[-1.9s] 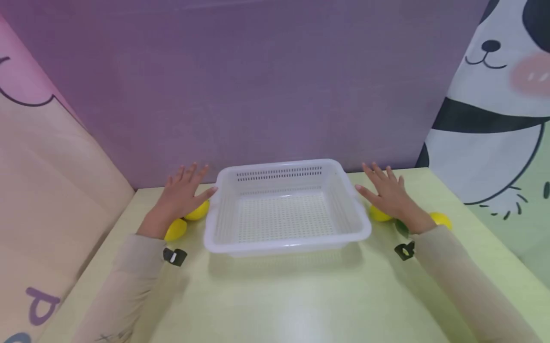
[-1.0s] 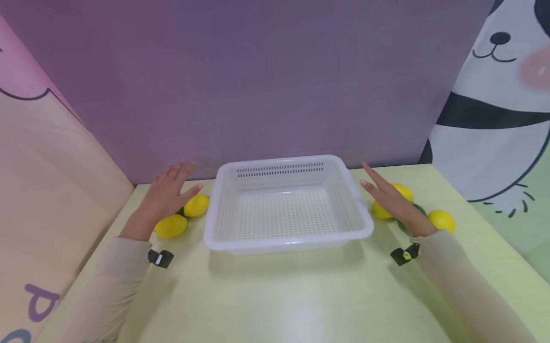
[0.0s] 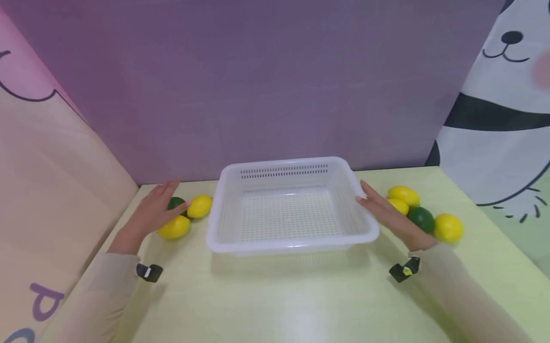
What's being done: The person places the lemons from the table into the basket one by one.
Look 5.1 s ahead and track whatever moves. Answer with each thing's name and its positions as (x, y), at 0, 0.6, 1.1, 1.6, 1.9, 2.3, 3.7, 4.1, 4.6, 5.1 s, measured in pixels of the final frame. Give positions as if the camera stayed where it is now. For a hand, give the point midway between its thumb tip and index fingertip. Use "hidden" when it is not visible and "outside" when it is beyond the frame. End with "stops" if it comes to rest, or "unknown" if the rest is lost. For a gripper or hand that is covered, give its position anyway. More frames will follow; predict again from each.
yellow lemon: (174, 227) (174, 227) (174, 227) (176, 226) (176, 225) (176, 225) (175, 225) (175, 215) (176, 202) (188, 194)
left hand: (186, 191) (185, 207) (184, 216) (183, 222) (182, 224) (181, 225) (179, 225) (178, 215) (181, 201) (192, 193)
right hand: (361, 188) (353, 194) (350, 199) stops

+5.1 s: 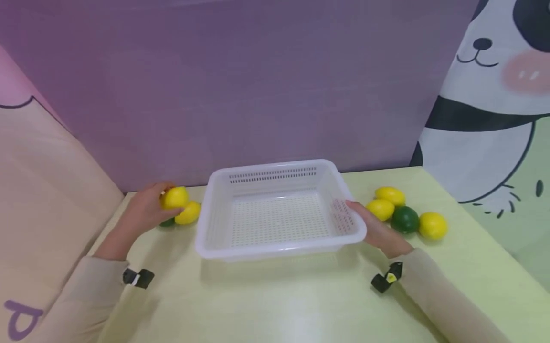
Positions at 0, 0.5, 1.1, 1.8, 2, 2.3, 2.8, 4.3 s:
yellow lemon: (175, 198) (185, 192) (200, 184) (222, 181) (226, 182) (223, 179) (229, 172) (245, 172)
left hand: (180, 198) (191, 192) (206, 184) (228, 181) (231, 182) (229, 180) (235, 172) (251, 169)

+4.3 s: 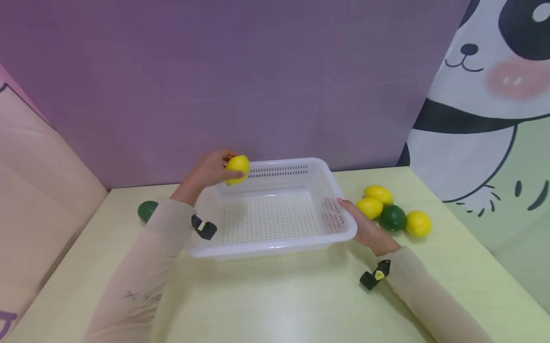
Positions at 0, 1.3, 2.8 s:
yellow lemon: (237, 170) (251, 185) (250, 201)
left hand: (243, 166) (258, 182) (257, 195)

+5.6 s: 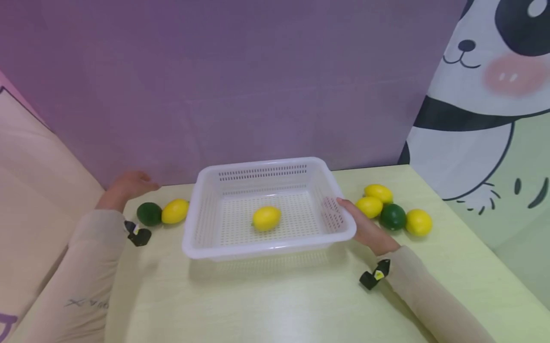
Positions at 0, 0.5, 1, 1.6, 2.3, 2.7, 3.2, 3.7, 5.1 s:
dark green lemon: (150, 214) (150, 214) (150, 214) (152, 213) (152, 214) (149, 208) (152, 200) (160, 188) (191, 175)
left hand: (155, 183) (154, 195) (155, 201) (158, 205) (157, 204) (154, 198) (160, 189) (168, 178) (201, 166)

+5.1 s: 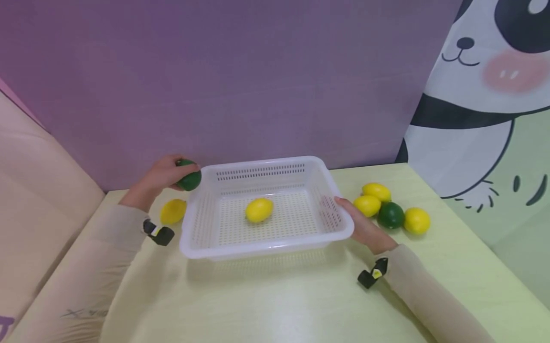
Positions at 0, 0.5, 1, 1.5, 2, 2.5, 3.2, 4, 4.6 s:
dark green lemon: (188, 175) (201, 173) (213, 171) (226, 172) (232, 178) (235, 187) (237, 196) (238, 206) (239, 207)
left hand: (198, 166) (212, 165) (224, 164) (236, 164) (242, 170) (245, 181) (249, 192) (251, 202) (252, 202)

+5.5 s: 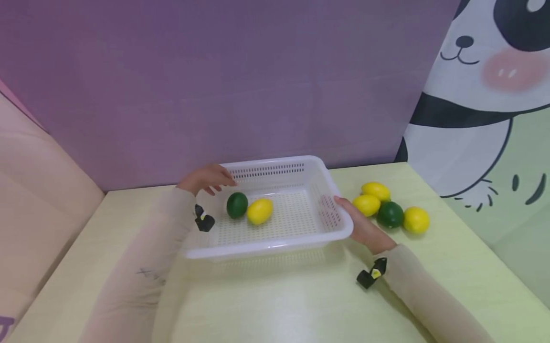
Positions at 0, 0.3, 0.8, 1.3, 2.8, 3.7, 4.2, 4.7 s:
left hand: (236, 183) (231, 175) (213, 164) (191, 166) (183, 201) (184, 206) (182, 204) (181, 200)

